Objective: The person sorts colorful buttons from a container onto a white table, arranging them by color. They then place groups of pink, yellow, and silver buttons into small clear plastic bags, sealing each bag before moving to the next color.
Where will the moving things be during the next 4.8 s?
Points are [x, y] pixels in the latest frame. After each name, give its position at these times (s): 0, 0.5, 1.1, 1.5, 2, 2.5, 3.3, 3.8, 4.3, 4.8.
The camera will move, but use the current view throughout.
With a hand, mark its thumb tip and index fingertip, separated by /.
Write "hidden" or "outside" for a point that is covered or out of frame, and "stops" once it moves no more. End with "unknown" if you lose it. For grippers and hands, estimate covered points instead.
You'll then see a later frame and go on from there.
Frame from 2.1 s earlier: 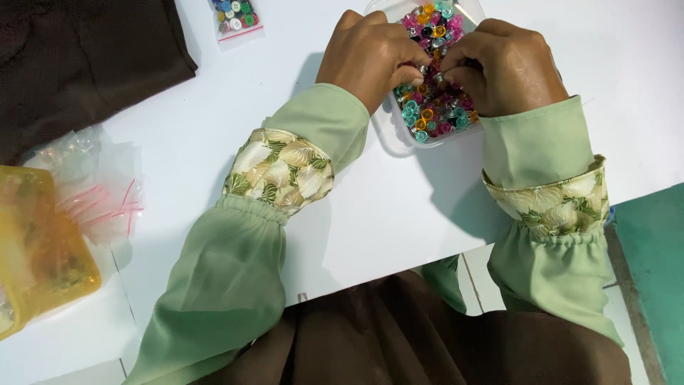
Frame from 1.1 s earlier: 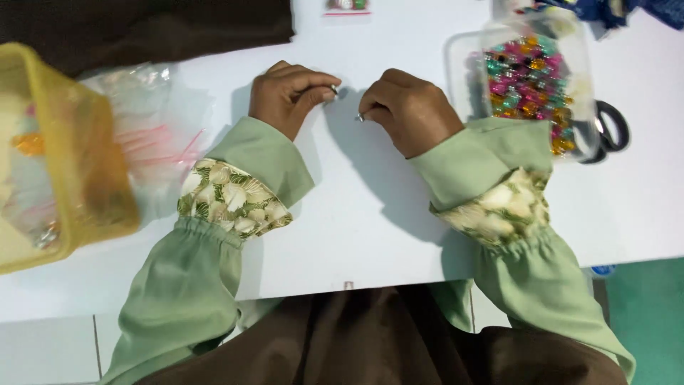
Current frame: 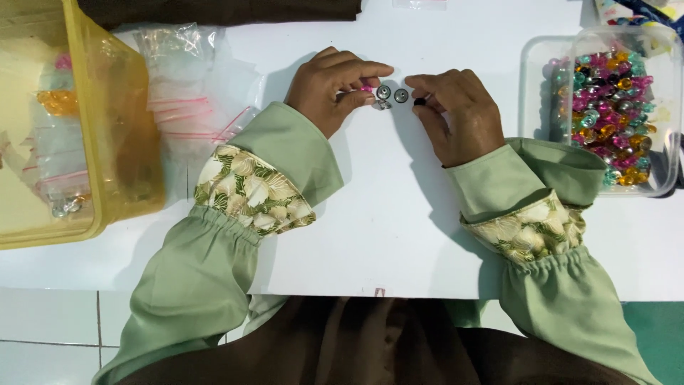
pink button: [367, 89] [501, 119] hidden hidden hidden hidden hidden hidden hidden hidden
black button: [420, 102] [559, 163] hidden hidden hidden hidden hidden hidden hidden hidden
left hand: [373, 95]/[389, 71] [512, 132]/[533, 104] [588, 64]/[583, 81] [615, 86]/[621, 93] [614, 70]/[618, 71] [607, 77]/[619, 75] [512, 69]/[515, 64] [382, 112]/[384, 87] [369, 115]/[369, 63] [362, 77]/[362, 78]
right hand: [422, 103]/[409, 82] [546, 164]/[544, 147] [622, 113]/[622, 94] [670, 112]/[673, 97] [591, 91]/[604, 71] [614, 76]/[605, 77] [617, 104]/[616, 108] [422, 70]/[423, 91] [412, 98]/[414, 85] [416, 88]/[416, 83]

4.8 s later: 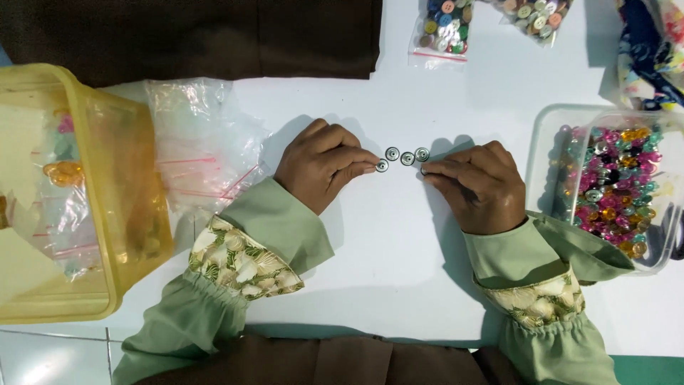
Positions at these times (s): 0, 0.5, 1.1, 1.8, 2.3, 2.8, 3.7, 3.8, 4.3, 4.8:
silver button: [392, 154] [392, 154] [396, 163] [397, 171] [382, 176] [381, 175] [391, 169] stops
silver button: [382, 165] [390, 175] [394, 171] [391, 184] [391, 184] [391, 184] [389, 183] [390, 184] [389, 182] [390, 187]
silver button: [422, 154] [423, 156] [421, 168] [424, 173] [400, 174] [419, 174] stops
silver button: [423, 171] [423, 172] [422, 181] [423, 187] [427, 188] [431, 190] [436, 185] [436, 185] [429, 191] [426, 191]
left hand: [373, 160]/[373, 160] [382, 172]/[380, 149] [399, 185]/[400, 159] [387, 173]/[392, 160] [383, 177]/[388, 170] [381, 174]/[386, 172] [395, 190]/[396, 187] [394, 190]/[397, 185] [392, 189]/[393, 186] [393, 194]/[396, 180]
right hand: [427, 167]/[427, 164] [427, 168]/[424, 145] [415, 181]/[418, 164] [419, 189]/[425, 166] [412, 176]/[404, 177] [430, 186]/[430, 176] [436, 184]/[436, 176] [435, 183]/[435, 175] [431, 189]/[433, 185] [428, 190]/[428, 179]

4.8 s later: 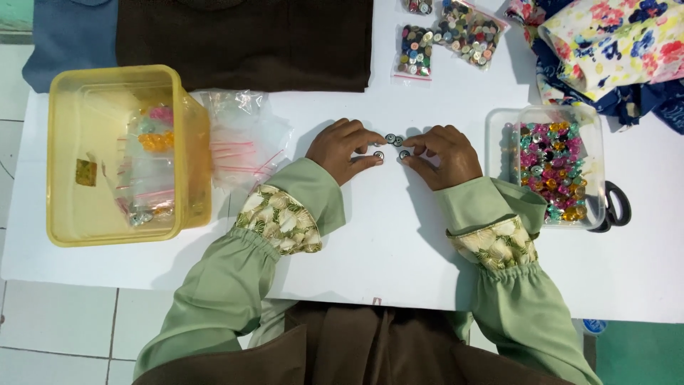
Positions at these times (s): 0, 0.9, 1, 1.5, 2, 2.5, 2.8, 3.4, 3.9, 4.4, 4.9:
silver button: [378, 141] [378, 141] [378, 141] [376, 142] [374, 144] [378, 157] [378, 172] [378, 206] stops
silver button: [378, 156] [378, 155] [378, 156] [379, 155] [378, 154] [382, 161] [383, 192] [379, 213] [377, 216] stops
silver button: [390, 138] [389, 137] [389, 138] [386, 145] [383, 149] [389, 158] [392, 192] [388, 214] [388, 214] [388, 224] [386, 223]
silver button: [399, 140] [397, 140] [397, 141] [397, 145] [398, 150] [399, 156] [399, 173] [398, 209] [395, 208] stops
silver button: [404, 155] [404, 155] [404, 156] [403, 154] [407, 157] [406, 160] [404, 178] [399, 215] [395, 215] [396, 218] [396, 222]
left hand: [380, 157]/[382, 144] [383, 159]/[386, 131] [383, 159]/[385, 131] [382, 156]/[385, 135] [382, 157]/[386, 134] [384, 165]/[387, 151] [383, 197]/[385, 188] [382, 220]/[384, 204] [378, 206]/[377, 201] [383, 224]/[382, 218] [385, 228]/[381, 206]
right hand: [406, 155]/[405, 144] [398, 155]/[398, 128] [398, 157]/[395, 131] [399, 155]/[394, 141] [400, 159]/[397, 138] [401, 159]/[394, 146] [400, 190]/[396, 182] [402, 215]/[401, 205] [404, 212]/[406, 205] [394, 222]/[398, 219] [399, 212]/[397, 207]

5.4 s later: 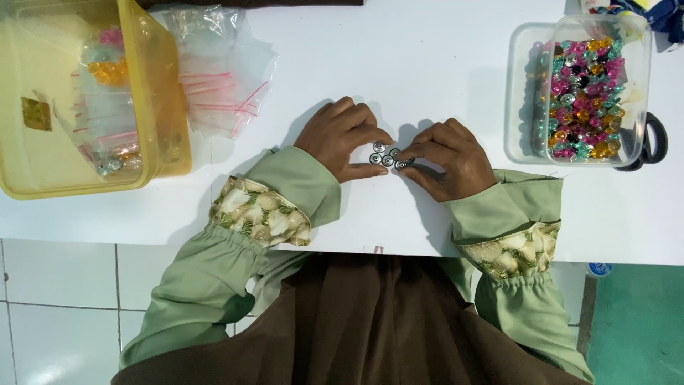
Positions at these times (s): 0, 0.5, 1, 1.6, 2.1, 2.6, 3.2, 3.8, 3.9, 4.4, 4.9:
silver button: hidden hidden hidden hidden hidden hidden hidden [593, 102] [544, 103] [390, 133] [382, 131]
left hand: [388, 168]/[385, 143] [385, 168]/[384, 155] [382, 164]/[379, 148] [381, 164]/[377, 146] [397, 171]/[398, 151] [577, 97]/[601, 83] [560, 73]/[562, 95] [594, 111]/[618, 97] [546, 111]/[563, 97] [393, 134]/[396, 130] [381, 168]/[393, 119]
right hand: [397, 164]/[402, 157] [401, 159]/[404, 156] [409, 156]/[411, 150] [410, 150]/[410, 148] [424, 160]/[424, 148] [638, 83]/[632, 68] [597, 89]/[591, 87] [660, 77]/[651, 75] [620, 105]/[613, 107] [432, 146]/[427, 143] [436, 144]/[445, 94]

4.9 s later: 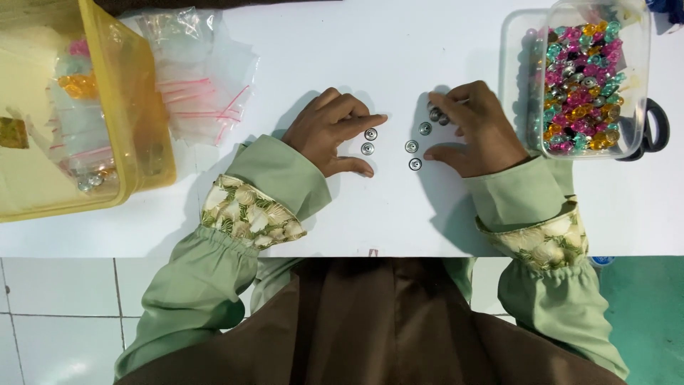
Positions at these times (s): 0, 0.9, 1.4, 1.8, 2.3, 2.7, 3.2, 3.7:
silver button: [368, 148] [371, 151] [359, 150] [364, 155] [369, 160] stops
silver button: [415, 164] [380, 163] stops
silver button: [371, 134] [382, 150] [371, 150] stops
silver button: [411, 147] [388, 157] [389, 159] [389, 159] [389, 159] [391, 161] stops
left hand: [372, 172]/[382, 121] [383, 171]/[386, 145] [368, 164]/[370, 146] [372, 173]/[369, 163] [375, 168]/[372, 142] [378, 174]/[375, 160] [380, 169]/[386, 138] [381, 175]/[384, 146]
right hand: [429, 144]/[435, 92] [402, 150]/[399, 140] [412, 155]/[408, 144] [411, 168]/[410, 156] [403, 165]/[401, 156] [394, 159]/[391, 157] [401, 154]/[402, 139] [411, 173]/[415, 153]

